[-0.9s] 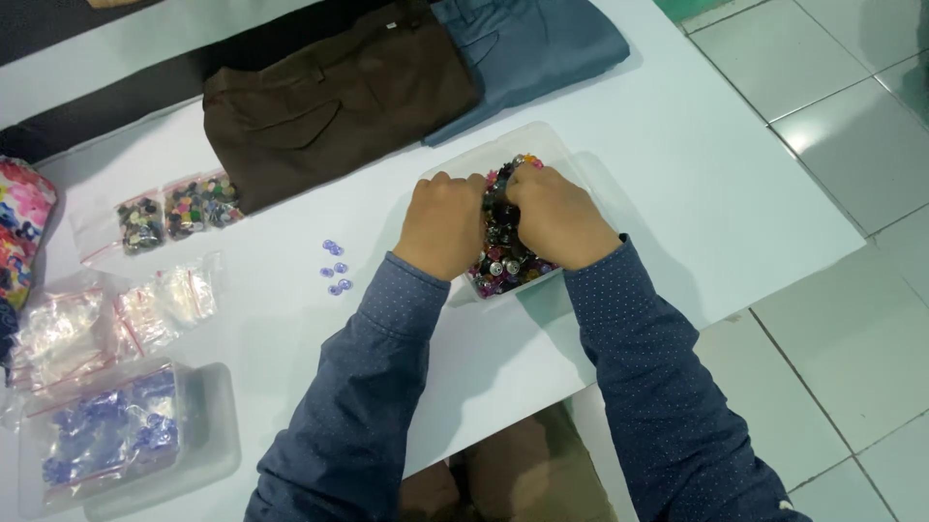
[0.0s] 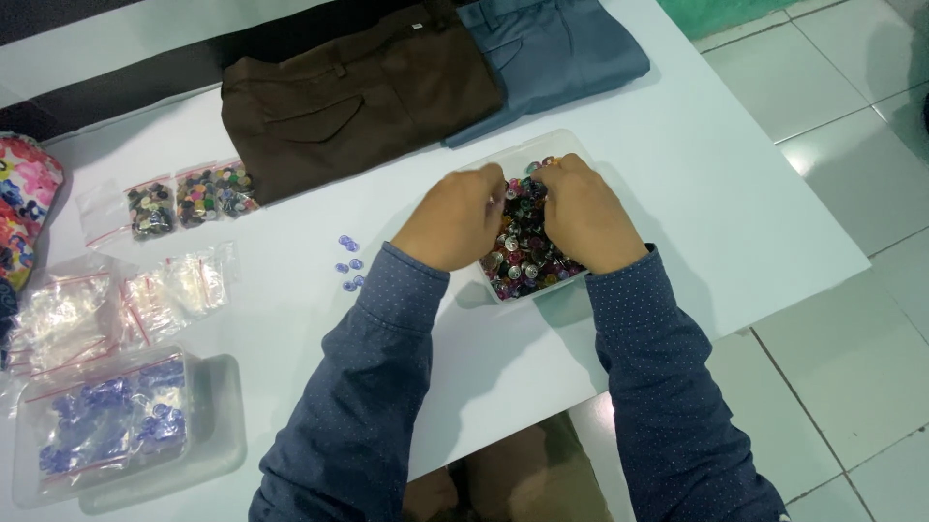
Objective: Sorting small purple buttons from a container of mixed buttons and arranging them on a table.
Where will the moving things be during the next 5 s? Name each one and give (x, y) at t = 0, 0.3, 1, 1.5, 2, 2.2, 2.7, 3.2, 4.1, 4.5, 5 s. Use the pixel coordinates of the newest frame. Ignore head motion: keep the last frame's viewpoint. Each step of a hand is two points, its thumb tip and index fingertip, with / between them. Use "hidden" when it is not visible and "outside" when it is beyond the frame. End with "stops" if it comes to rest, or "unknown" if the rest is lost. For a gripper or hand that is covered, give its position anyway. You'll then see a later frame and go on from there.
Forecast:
left hand: (494, 203)/(500, 198) (486, 192)/(491, 184) (489, 199)/(495, 197) (522, 263)/(516, 261) (476, 230)/(488, 212) (475, 240)/(486, 220) (481, 236)/(490, 226) (484, 227)/(491, 218) (346, 316)/(347, 307) (319, 314)/(321, 294) (321, 303)/(313, 270)
right hand: (558, 192)/(537, 179) (551, 213)/(530, 211) (536, 224)/(532, 200) (559, 211)/(548, 218) (582, 189)/(563, 189) (563, 198)/(552, 181) (532, 229)/(523, 224) (520, 198)/(518, 210) (348, 308)/(345, 300) (369, 303)/(352, 284) (370, 296)/(346, 271)

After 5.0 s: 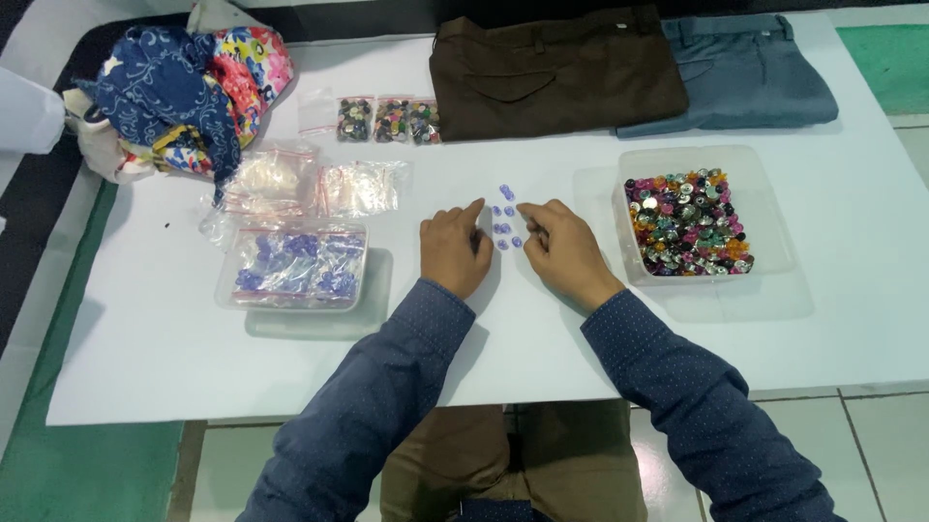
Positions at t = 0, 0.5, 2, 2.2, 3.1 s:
small clear zip bag: hidden hidden (526, 173) (537, 168) (504, 199)
left hand: (482, 236)/(481, 207) (473, 198)/(467, 171) (504, 183)/(503, 156) (508, 164)/(511, 161) (501, 168)/(493, 182)
right hand: (535, 240)/(518, 214) (494, 211)/(489, 188) (556, 149)/(544, 142) (564, 139)/(560, 126) (507, 178)/(500, 170)

